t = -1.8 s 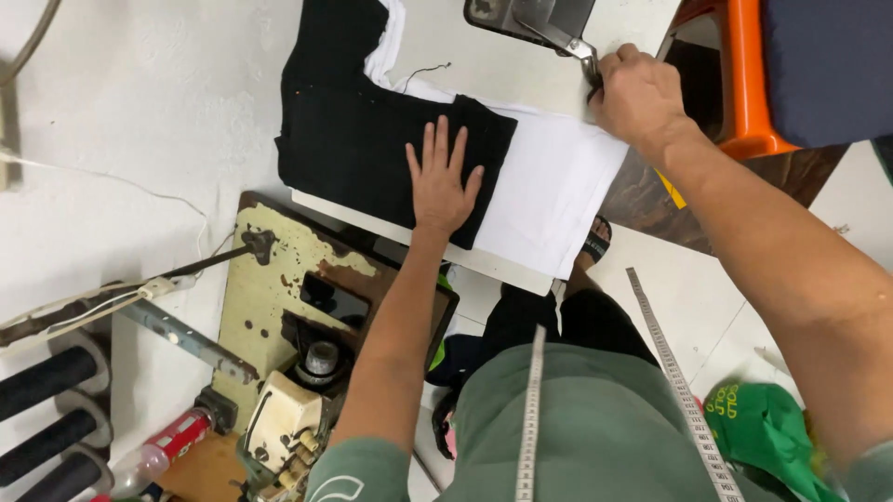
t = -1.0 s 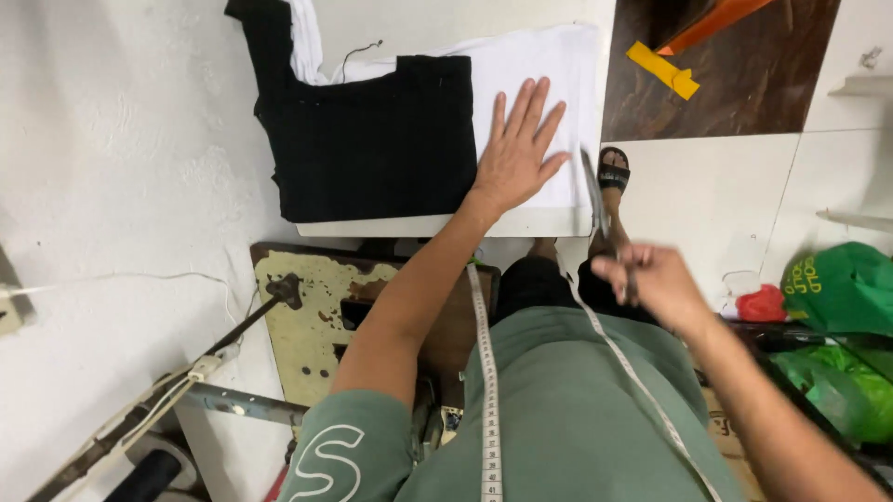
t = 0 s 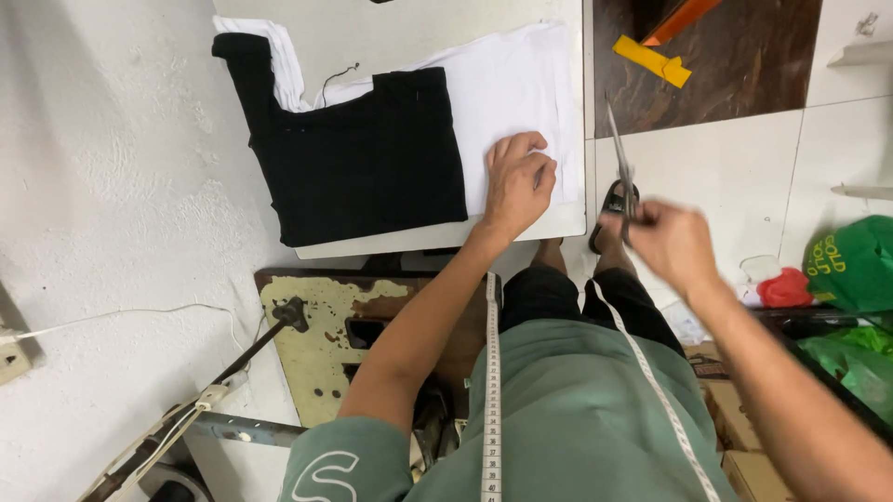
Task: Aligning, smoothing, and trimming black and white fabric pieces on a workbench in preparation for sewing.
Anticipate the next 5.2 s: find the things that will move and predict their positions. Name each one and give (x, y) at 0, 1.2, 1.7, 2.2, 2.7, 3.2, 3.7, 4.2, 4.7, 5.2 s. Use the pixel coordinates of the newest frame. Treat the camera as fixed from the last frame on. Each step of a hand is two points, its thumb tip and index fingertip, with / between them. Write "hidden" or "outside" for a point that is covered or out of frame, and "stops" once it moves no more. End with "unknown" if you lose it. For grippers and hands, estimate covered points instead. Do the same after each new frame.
metal tailor's scissors: (622, 174) outside stops
white fabric piece: (516, 112) (513, 106) (515, 114) (517, 119) (513, 106) (530, 139) (532, 135) (527, 138) (526, 146) (522, 148)
left hand: (554, 164)/(548, 170) (558, 156)/(552, 161) (536, 160)/(536, 155) (483, 159)/(463, 124) (565, 142)/(557, 137) (553, 35)/(554, 36) (525, 43)/(535, 42) (508, 61)/(509, 39) (526, 56)/(546, 35) (521, 57)/(543, 36)
right hand: (597, 223)/(626, 232) (600, 152)/(590, 146) (571, 196)/(574, 200) (591, 202)/(590, 199) (558, 205)/(573, 205) (569, 201)/(579, 213) (589, 76)/(580, 73) (572, 35)/(562, 39) (552, 48)/(550, 48) (541, 118)/(546, 120)

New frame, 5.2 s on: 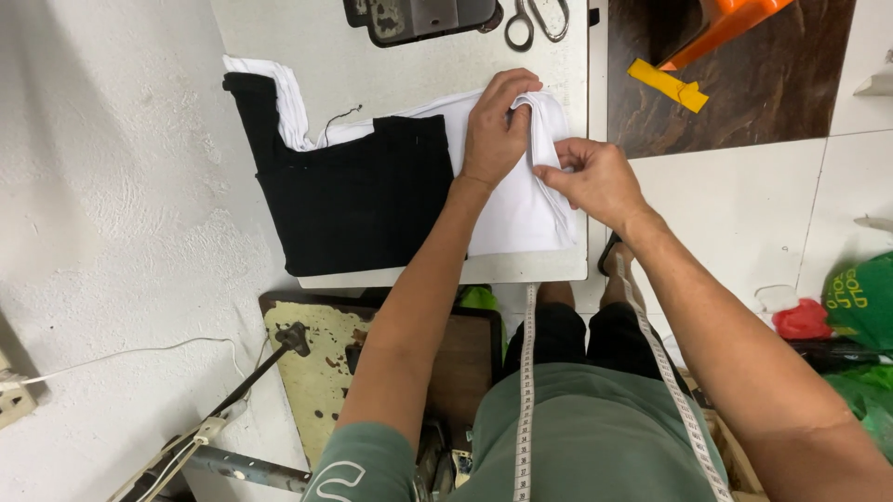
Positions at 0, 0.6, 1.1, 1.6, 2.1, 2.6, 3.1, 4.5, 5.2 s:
metal tailor's scissors: (533, 17) (533, 17) (533, 17) (533, 17) outside (591, 209) (571, 328) (559, 272) (552, 242)
white fabric piece: (519, 192) (527, 186) (515, 165) stops
left hand: (518, 106)/(540, 88) (535, 105)/(536, 65) (557, 144)/(547, 96) (529, 124)/(519, 83) (487, 81)/(480, 83) (478, 86)/(475, 88) (552, 159)/(545, 105) (541, 181)/(522, 131) (541, 180)/(523, 130)
right hand: (537, 168)/(542, 170) (580, 146)/(573, 156) (569, 248)/(579, 235) (558, 65)/(567, 45) (581, 27)/(587, 19) (575, 259)/(588, 262) (568, 368)/(606, 383) (543, 301)/(570, 327) (535, 268)/(566, 291)

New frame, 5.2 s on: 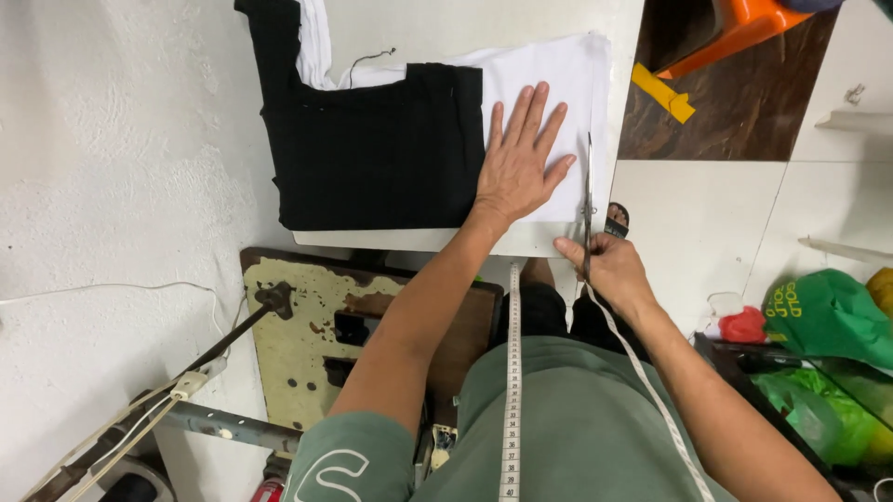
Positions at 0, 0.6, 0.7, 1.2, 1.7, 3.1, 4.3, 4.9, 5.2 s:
metal tailor's scissors: (587, 212) (592, 197) (591, 196) (591, 165) (591, 127) outside outside stops
black fabric garment: (371, 151) (371, 151) (371, 151) (371, 151) (371, 151) (371, 151) (411, 173) (434, 175) (444, 176)
white fabric piece: (544, 132) (544, 132) (544, 132) (544, 132) (544, 132) (557, 122) (464, 81) (388, 148) (388, 148)
left hand: (574, 152)/(564, 98) (569, 120)/(563, 79) (568, 92)/(566, 49) (573, 85)/(571, 34) (573, 86)/(571, 33) (568, 70)/(558, 21) (414, 95)/(380, 84) (373, 140)/(374, 139) (385, 169)/(393, 167)
right hand: (558, 240)/(586, 265) (563, 224)/(590, 251) (563, 226)/(595, 254) (559, 198)/(590, 222) (556, 162)/(587, 188) outside/(666, 6) (557, 35)/(536, 9) (491, 125)/(464, 104) (460, 133)/(437, 116)

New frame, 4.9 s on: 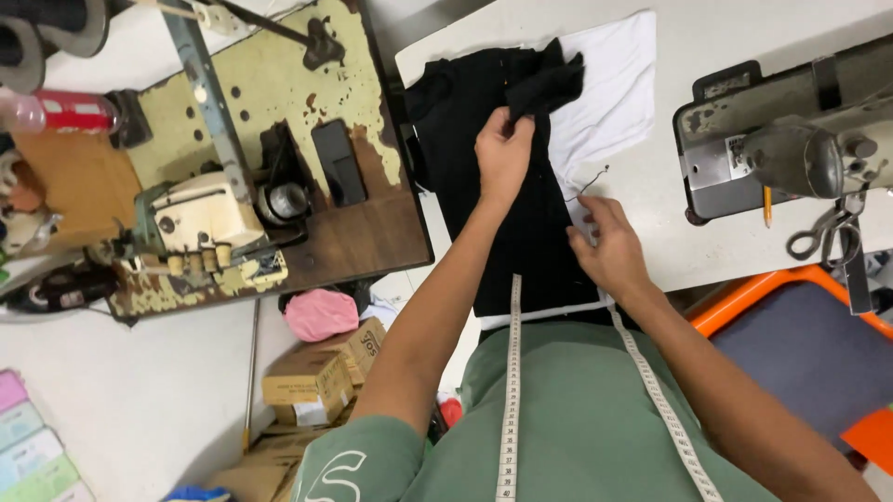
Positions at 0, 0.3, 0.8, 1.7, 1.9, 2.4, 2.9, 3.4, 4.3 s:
black fabric garment: (509, 181) (516, 199) (513, 230) (555, 243) (557, 240) (573, 244) (558, 276) (616, 278) (663, 218)
left hand: (525, 121)/(526, 121) (508, 149)/(512, 157) (496, 211)/(498, 241) (538, 235)/(522, 196) (561, 153)/(539, 134) (599, 156)/(588, 154) (552, 198)/(552, 192) (640, 213)/(617, 184) (602, 186)/(593, 179)
right hand: (571, 228)/(581, 199) (560, 210)/(566, 182) (547, 265)/(540, 260) (581, 260)/(590, 256) (579, 263)/(590, 257) (610, 273)/(622, 265) (663, 325)/(661, 322) (653, 230)/(649, 232) outside

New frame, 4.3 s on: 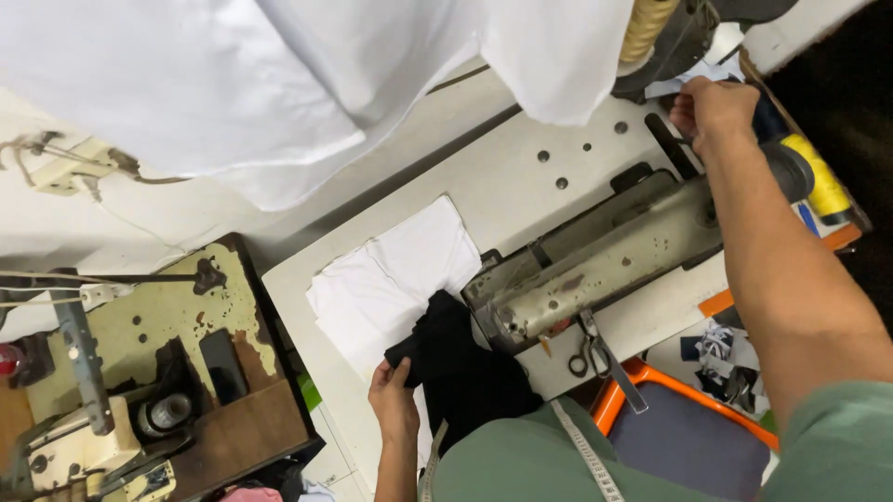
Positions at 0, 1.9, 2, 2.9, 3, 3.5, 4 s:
black fabric garment: (467, 370) hidden (297, 379) (334, 374) (335, 364) (343, 357) (366, 364)
right hand: (685, 83)/(687, 91) (408, 478)/(414, 457) (397, 465)/(405, 421) (449, 394)/(437, 374) (404, 372)/(398, 367) (384, 364)/(386, 365) (441, 411)/(441, 405)

